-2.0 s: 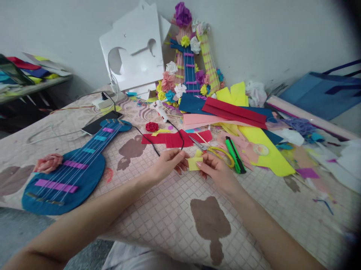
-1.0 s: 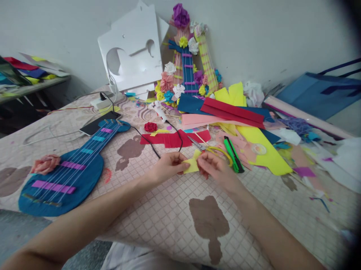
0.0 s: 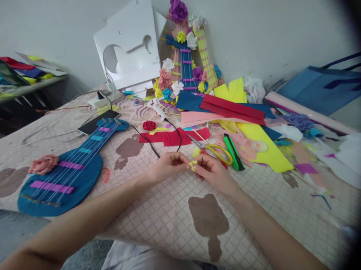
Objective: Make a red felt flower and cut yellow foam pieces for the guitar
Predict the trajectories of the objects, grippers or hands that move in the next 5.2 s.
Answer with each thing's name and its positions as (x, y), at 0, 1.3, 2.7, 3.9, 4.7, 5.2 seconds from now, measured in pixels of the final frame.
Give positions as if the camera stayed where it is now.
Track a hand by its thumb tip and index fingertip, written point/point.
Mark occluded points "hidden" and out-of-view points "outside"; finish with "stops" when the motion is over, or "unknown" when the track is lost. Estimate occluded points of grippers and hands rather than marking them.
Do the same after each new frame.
left hand: (194, 168)/(190, 167) (193, 167)/(187, 166) (191, 164)/(186, 166) (193, 164)/(187, 166) (196, 173)/(192, 175) (195, 178)/(191, 176)

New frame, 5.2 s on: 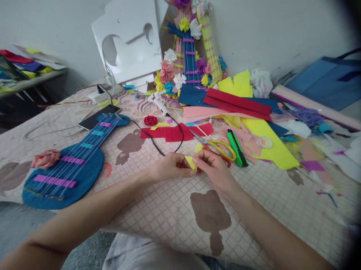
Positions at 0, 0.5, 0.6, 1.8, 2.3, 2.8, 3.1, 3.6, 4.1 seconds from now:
small folded yellow piece: (191, 162) (191, 157) (192, 157) (194, 141) (205, 148) (199, 145) (185, 127) (181, 125) (182, 126)
scissors with red and yellow handles: (210, 143) (210, 143) (210, 143) (227, 133) (234, 137) (225, 145) (205, 154) (202, 159) (201, 159)
left hand: (198, 174)/(193, 172) (192, 156)/(186, 161) (193, 157)/(188, 160) (192, 138)/(188, 144) (203, 145)/(200, 149) (200, 144)/(193, 147) (186, 127)/(181, 130) stops
right hand: (193, 158)/(196, 163) (189, 162)/(196, 168) (189, 163)/(197, 168) (225, 144)/(225, 142) (212, 149)/(216, 146) (212, 150)/(207, 154) (203, 162)/(196, 166) (195, 168)/(195, 170) (194, 170)/(195, 171)

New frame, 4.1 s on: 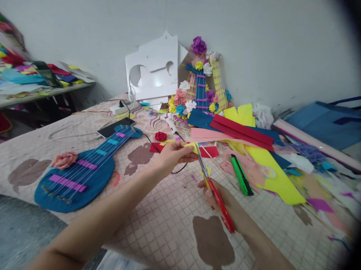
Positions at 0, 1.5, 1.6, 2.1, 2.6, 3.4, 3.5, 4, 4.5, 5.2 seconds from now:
small folded yellow piece: (192, 147) (192, 147) (192, 147) (194, 151) (195, 152) (193, 157) (193, 165) (189, 175) (181, 163) (177, 153)
scissors with red and yellow handles: (208, 181) (206, 180) (207, 180) (208, 180) (208, 180) (218, 172) (218, 171) (227, 168) (222, 162) (219, 170)
left hand: (195, 146)/(191, 150) (193, 147)/(192, 150) (193, 148)/(192, 150) (197, 151)/(194, 154) (197, 152)/(193, 155) (198, 159)/(192, 161) (196, 166)/(191, 166) (188, 176)/(186, 177) (184, 166)/(178, 167) (179, 156)/(175, 156)
right hand: (201, 191)/(201, 192) (200, 188)/(203, 196) (201, 187)/(201, 195) (204, 186)/(201, 194) (204, 186)/(202, 194) (221, 170)/(208, 187) (217, 171)/(209, 185) (228, 177)/(231, 172) (217, 174)/(216, 168) (190, 167)/(191, 167)

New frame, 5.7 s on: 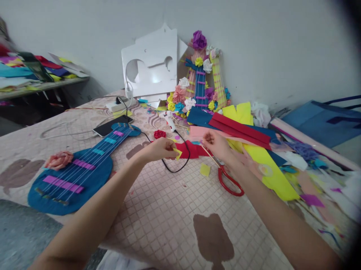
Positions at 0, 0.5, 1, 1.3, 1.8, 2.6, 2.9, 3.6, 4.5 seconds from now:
small folded yellow piece: (178, 153) (180, 154) (184, 160) (184, 160) (188, 166) (188, 168) (185, 163) (184, 153) (200, 169)
left hand: (180, 155)/(176, 156) (182, 156)/(177, 157) (185, 162)/(181, 162) (185, 162)/(181, 162) (188, 167)/(184, 167) (189, 170)/(185, 168) (185, 167)/(181, 164) (188, 154)/(182, 157) (203, 172)/(198, 172)
right hand: (203, 140)/(202, 139) (184, 123)/(186, 123) (184, 131)/(184, 128) unknown

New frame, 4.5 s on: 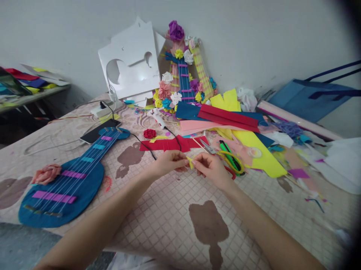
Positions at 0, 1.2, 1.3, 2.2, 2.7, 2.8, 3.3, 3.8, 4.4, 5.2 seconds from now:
right hand: (192, 162)/(194, 166) (199, 163)/(196, 160) (200, 165)/(196, 160) (194, 162)/(197, 160) (195, 159)/(193, 163) (192, 163)/(193, 164) (192, 162)/(194, 166) (192, 162)/(192, 166) (194, 162)/(195, 166) (195, 162)/(196, 165)

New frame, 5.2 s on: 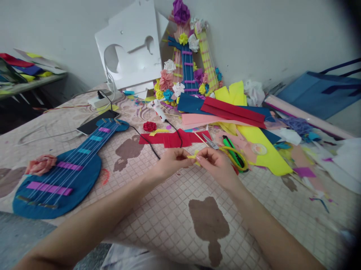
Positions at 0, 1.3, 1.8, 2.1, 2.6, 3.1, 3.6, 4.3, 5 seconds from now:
left hand: (198, 161)/(192, 163) (198, 163)/(194, 166) (200, 165)/(194, 169) (203, 170)/(197, 172) (193, 154)/(189, 158) (195, 155)/(189, 158) (198, 156)/(191, 159) (199, 160)/(194, 163) (201, 159)/(192, 164)

